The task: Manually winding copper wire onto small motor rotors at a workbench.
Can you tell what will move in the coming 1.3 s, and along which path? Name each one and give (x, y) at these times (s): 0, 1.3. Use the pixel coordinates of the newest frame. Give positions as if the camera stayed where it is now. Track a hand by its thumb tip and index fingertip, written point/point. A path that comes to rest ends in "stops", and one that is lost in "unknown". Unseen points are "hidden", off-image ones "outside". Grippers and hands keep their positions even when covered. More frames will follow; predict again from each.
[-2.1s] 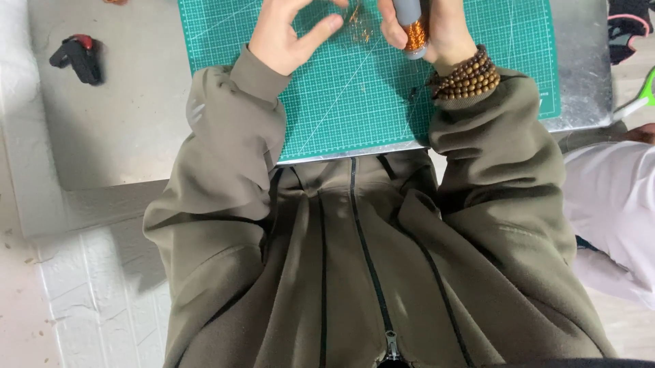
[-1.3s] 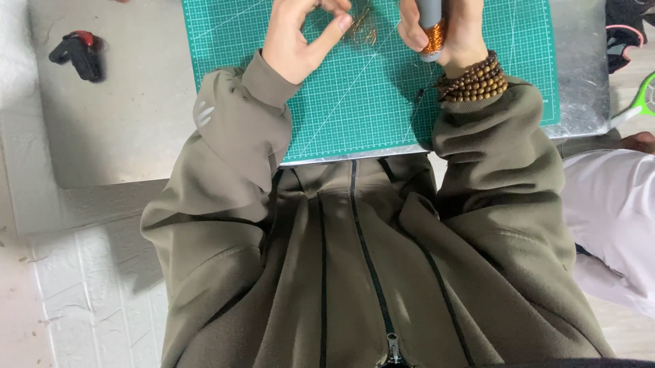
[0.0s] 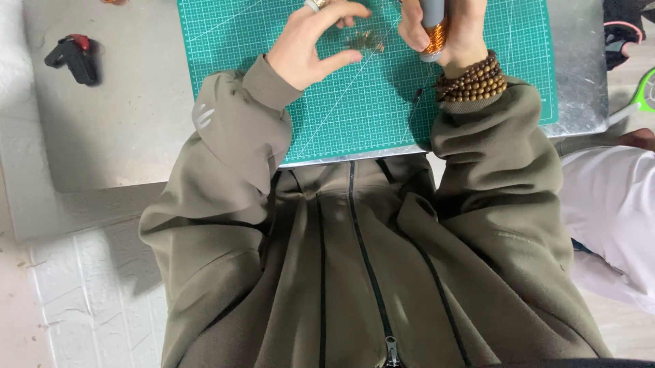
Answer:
gray tube with copper windings: (433, 16) (429, 44)
loose coil of thin copper wire: (366, 41) (354, 24)
left hand: (361, 51)/(363, 18) (326, 7)/(324, 23)
right hand: outside/(417, 18) (434, 27)/(403, 47)

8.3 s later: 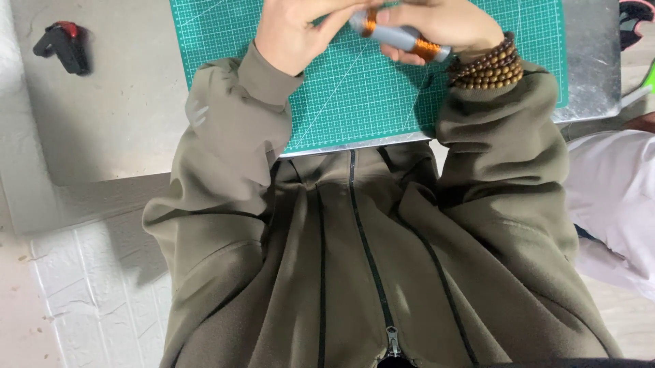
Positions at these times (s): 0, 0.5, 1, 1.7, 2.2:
gray tube with copper windings: (397, 37) (408, 29) (412, 6) outside (398, 8)
right hand: (377, 18)/(383, 49) (405, 11)/(390, 39) outside/(390, 14) outside/(386, 3) outside/(382, 22)

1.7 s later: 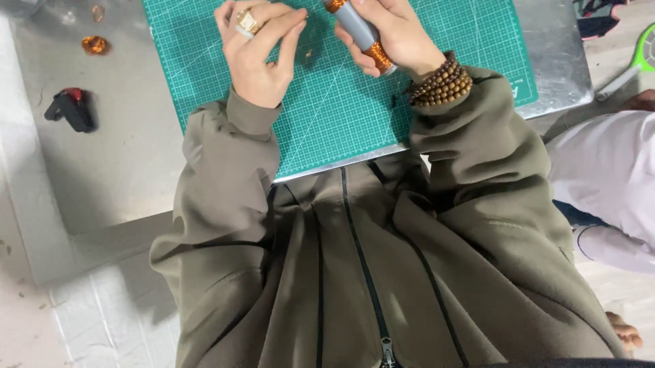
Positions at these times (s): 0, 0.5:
gray tube with copper windings: (357, 28) (352, 40)
left hand: (299, 20)/(306, 17) (315, 38)/(317, 33)
right hand: (352, 3)/(342, 37) (342, 14)/(342, 53)

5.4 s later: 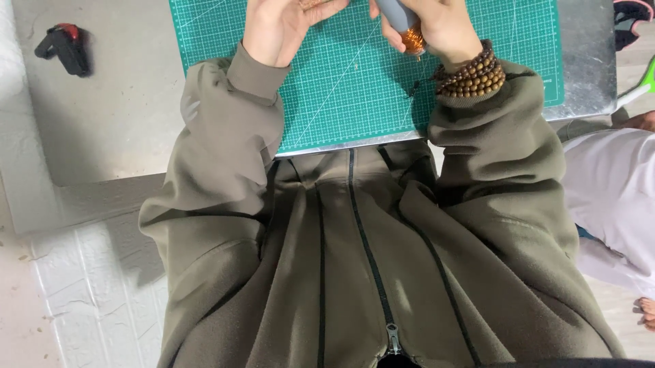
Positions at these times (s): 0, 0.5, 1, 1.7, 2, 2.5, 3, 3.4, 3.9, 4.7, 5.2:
gray tube with copper windings: (398, 13) (352, 3) outside outside outside (359, 7) (360, 0) (352, 2) (328, 5) outside outside
right hand: outside/(374, 17) (367, 12)/(365, 11) unknown

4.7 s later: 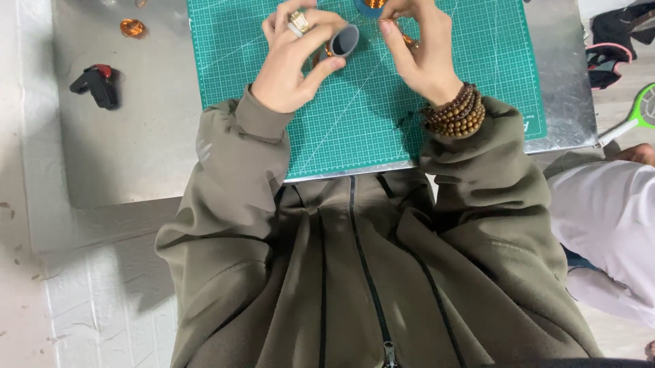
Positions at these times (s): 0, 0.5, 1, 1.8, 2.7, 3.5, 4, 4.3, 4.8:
gray tube with copper windings: (340, 45) (333, 47) (335, 49) (335, 57) (332, 46) (319, 53) (326, 60) (333, 60) (340, 61)
loose coil of thin copper wire: (393, 31) (382, 47) (390, 48) (388, 52) hidden hidden (385, 76) (386, 81) (381, 78)
left hand: (342, 56)/(344, 39) (338, 56)/(333, 44) (343, 58)/(347, 36) (332, 60)/(345, 23) (333, 59)/(346, 28) (313, 46)/(325, 4) (337, 67)/(343, 18) (334, 54)/(344, 17) (343, 58)/(357, 22)
right hand: (385, 21)/(382, 10) (380, 29)/(372, 23) (372, 38)/(375, 44) (375, 46)/(375, 48) (362, 32)/(364, 41) (370, 44)/(384, 58) (364, 53)/(377, 66) (362, 53)/(374, 65) (349, 46)/(353, 57)

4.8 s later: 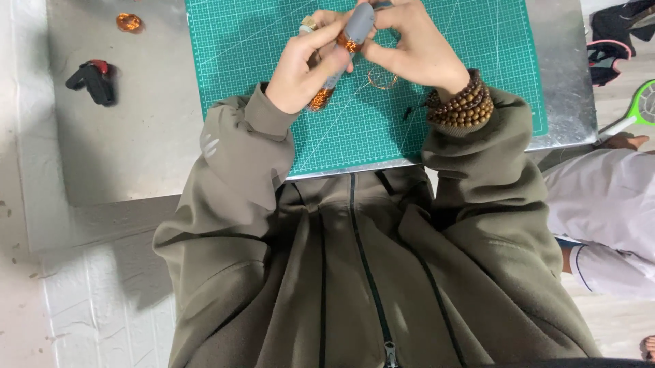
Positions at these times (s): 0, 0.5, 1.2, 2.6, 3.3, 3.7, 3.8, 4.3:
gray tube with copper windings: (341, 57) (344, 49) (320, 43) (312, 29) (305, 34) (319, 36) (319, 36) (317, 28)
loose coil of thin copper wire: (382, 75) (377, 79) (354, 57) (352, 24) (348, 32) (355, 37) (358, 39) (373, 33)
left hand: (344, 54)/(358, 17) (343, 42)/(354, 15) (321, 25)/outside (289, 12)/outside (288, 8)/outside (318, 24)/outside (319, 22)/outside (312, 22)/outside
right hand: (350, 42)/(354, 53) (358, 42)/(366, 51) (363, 41)/(356, 20) (324, 103)/(319, 32) (364, 41)/(358, 2) (353, 36)/(349, 1) (336, 42)/(337, 10) (349, 31)/(347, 30)

